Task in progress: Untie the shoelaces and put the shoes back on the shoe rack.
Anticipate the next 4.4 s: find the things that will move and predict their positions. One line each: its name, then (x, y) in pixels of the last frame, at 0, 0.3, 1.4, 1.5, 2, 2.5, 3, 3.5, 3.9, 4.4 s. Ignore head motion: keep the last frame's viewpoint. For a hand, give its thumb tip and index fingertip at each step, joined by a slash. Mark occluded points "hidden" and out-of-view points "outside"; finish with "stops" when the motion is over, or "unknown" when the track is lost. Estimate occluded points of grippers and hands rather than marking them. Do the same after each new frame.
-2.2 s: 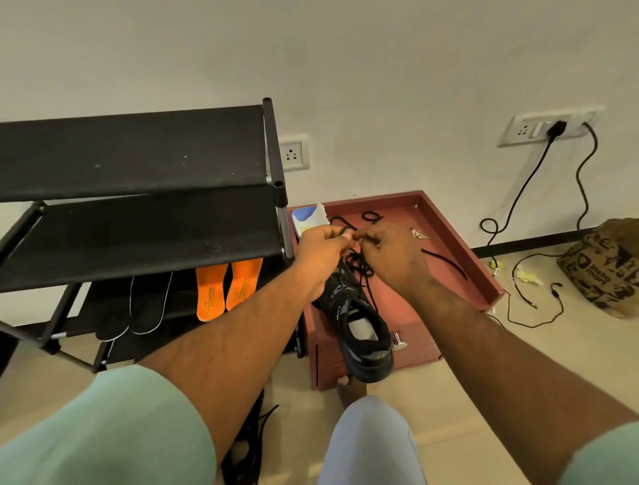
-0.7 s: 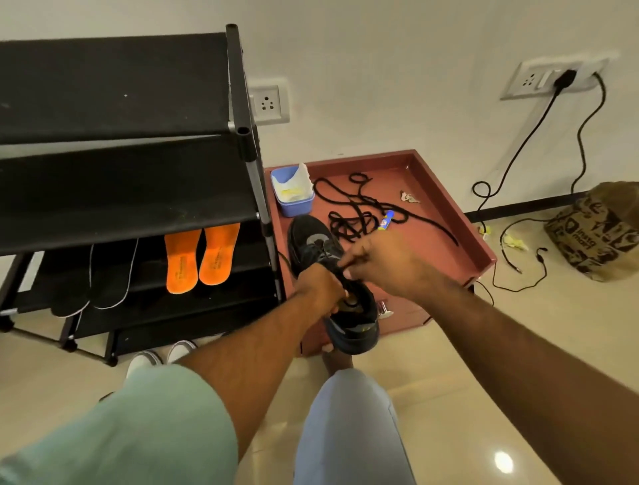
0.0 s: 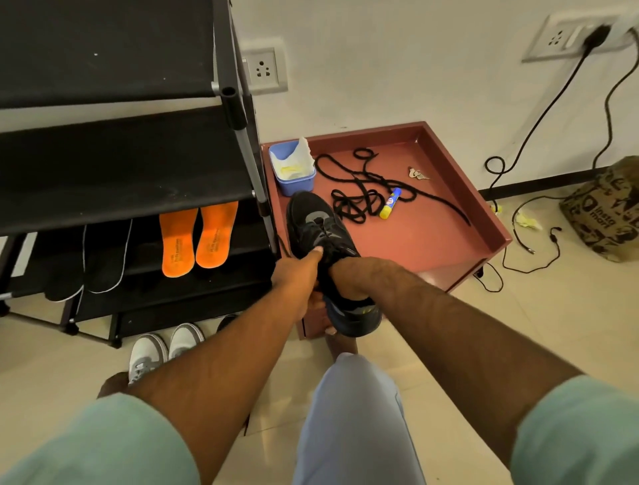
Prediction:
black sneaker: (332, 262) (335, 262) (332, 261) (334, 260) (344, 258) (248, 341) (146, 242) (193, 167) (181, 163) (185, 154)
left hand: (319, 250)/(313, 266) (336, 246)/(337, 240) (328, 267)/(323, 247) (328, 267)/(324, 246) (334, 256)/(327, 236) (188, 345)/(201, 338) (76, 238)/(82, 209) (148, 146)/(161, 144) (120, 136)/(148, 141) (156, 320)/(166, 306)
right hand: (333, 291)/(328, 281) (356, 276)/(347, 279) (357, 270)/(356, 246) (350, 271)/(355, 255) (363, 253)/(368, 256) (254, 306)/(280, 304) (160, 221)/(178, 233) (193, 130)/(201, 142) (166, 109)/(187, 123) (164, 320)/(174, 339)

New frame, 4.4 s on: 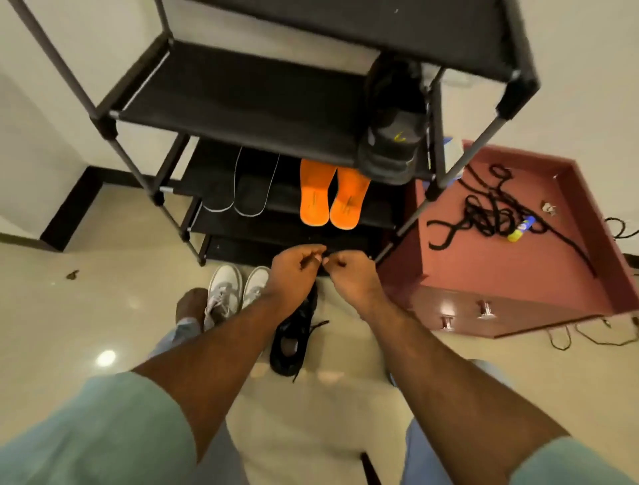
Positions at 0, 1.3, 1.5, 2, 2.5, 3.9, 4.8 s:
black sneaker: (294, 332) (311, 333) (347, 329) (544, 297) (486, 261) (473, 260) (470, 261)
left hand: (316, 259)/(322, 250) (300, 340)/(296, 308) (327, 340)/(321, 281) (506, 309)/(523, 223) (474, 265)/(460, 201) (469, 222)/(475, 226) (472, 227)/(479, 230)
right hand: (324, 261)/(336, 281) (320, 333)/(325, 337) (352, 337)/(359, 340) (565, 290)/(541, 283) (525, 259)/(532, 257) (488, 229)/(491, 227) (481, 230)/(482, 227)

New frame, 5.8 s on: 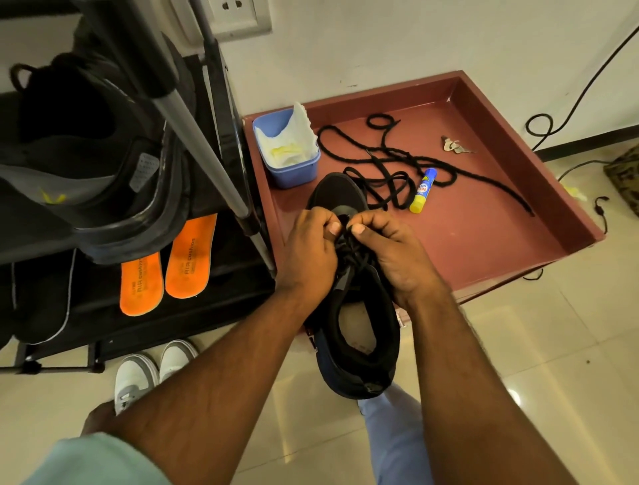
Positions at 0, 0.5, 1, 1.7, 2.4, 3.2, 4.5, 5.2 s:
left hand: (332, 222)/(338, 225) (338, 239)/(343, 238) (336, 232)/(343, 239) (327, 234)/(333, 236) (322, 233)/(328, 227) (317, 227)/(322, 227) (330, 252)/(332, 229) (326, 242)/(328, 227)
right hand: (350, 226)/(346, 225) (356, 243)/(351, 234) (354, 238)/(348, 236) (356, 235)/(349, 225) (354, 230)/(352, 223) (352, 224)/(349, 225) (353, 238)/(350, 232) (349, 231)/(346, 229)

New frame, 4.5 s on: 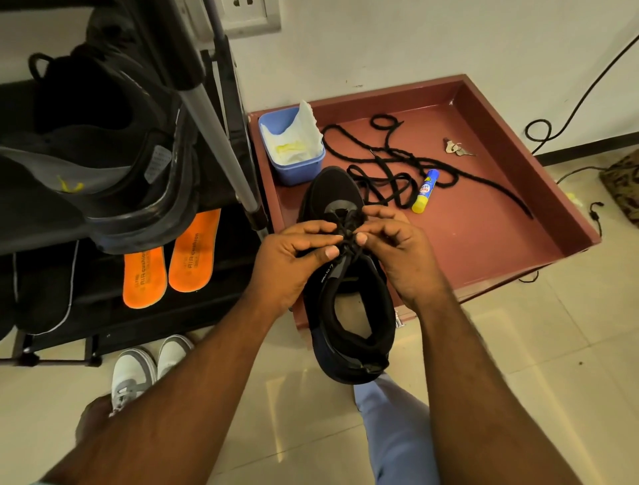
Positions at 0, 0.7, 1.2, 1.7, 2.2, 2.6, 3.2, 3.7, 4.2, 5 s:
black sneaker: (345, 275) (345, 275) (345, 273) (344, 278) (346, 279) (346, 281) (348, 276) (347, 276) (347, 274) (340, 263)
left hand: (333, 250)/(336, 228) (330, 241)/(332, 226) (334, 246)/(334, 223) (337, 229)/(340, 243) (330, 242)/(322, 229) (339, 256)/(341, 252) (332, 246)/(342, 231) (309, 241)/(326, 244) (323, 241)/(335, 247) (305, 224)/(319, 240)
right hand: (356, 237)/(353, 231) (353, 229)/(350, 227) (356, 235)/(351, 230) (351, 223)/(338, 229) (365, 248)/(370, 238) (353, 249)/(348, 251) (368, 249)/(360, 237) (374, 238)/(369, 235) (369, 232)/(359, 231) (371, 220)/(370, 223)

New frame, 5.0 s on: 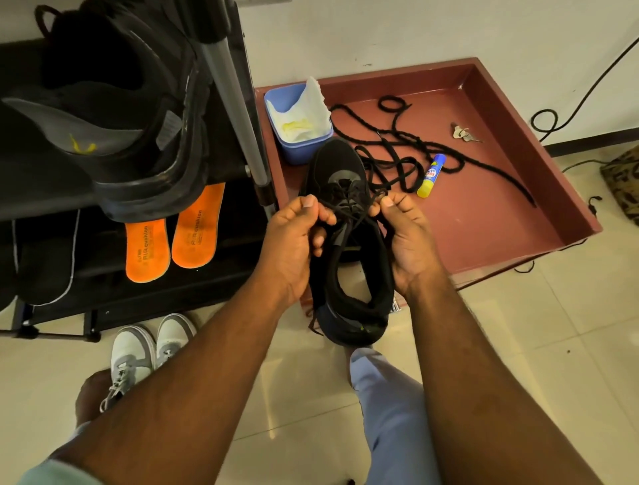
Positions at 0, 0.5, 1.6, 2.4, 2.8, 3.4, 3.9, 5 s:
black sneaker: (346, 242) (347, 243) (345, 244) (345, 243) (344, 243) (362, 308) hidden (420, 433)
left hand: (313, 202)/(327, 217) (320, 239)/(317, 247) (342, 224)/(333, 236) (327, 224)/(323, 242) (309, 239)/(295, 264) (383, 172)/(410, 184) unknown
right hand: (379, 200)/(378, 203) (398, 228)/(393, 233) (383, 195)/(387, 232) (383, 201)/(390, 220) (386, 204)/(391, 226) (474, 121)/(487, 128) unknown

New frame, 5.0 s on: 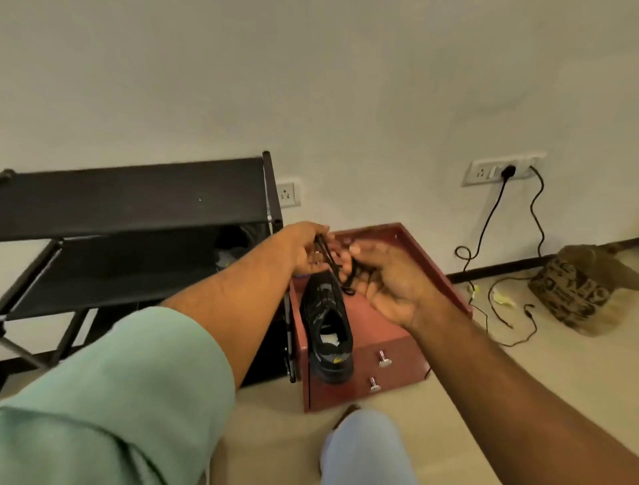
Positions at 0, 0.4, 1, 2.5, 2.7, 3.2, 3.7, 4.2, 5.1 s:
black sneaker: (326, 325) (328, 326) (327, 322) (326, 322) (326, 323) (326, 323) (327, 322) (324, 324) (161, 407)
left hand: (331, 230)/(338, 242) (338, 327)/(342, 319) (320, 336)/(327, 335) (328, 327)/(324, 316) (323, 330)/(316, 304) (320, 328)/(317, 310) (321, 329)/(314, 311) (319, 328)/(306, 308) (143, 406)/(157, 366)
right hand: (348, 252)/(343, 248) (332, 307)/(332, 305) (346, 329)/(336, 321) (331, 320)/(330, 317) (332, 323)/(337, 319) (334, 333)/(329, 320) (341, 307)/(342, 307) (334, 312)/(332, 312) (176, 363)/(175, 362)

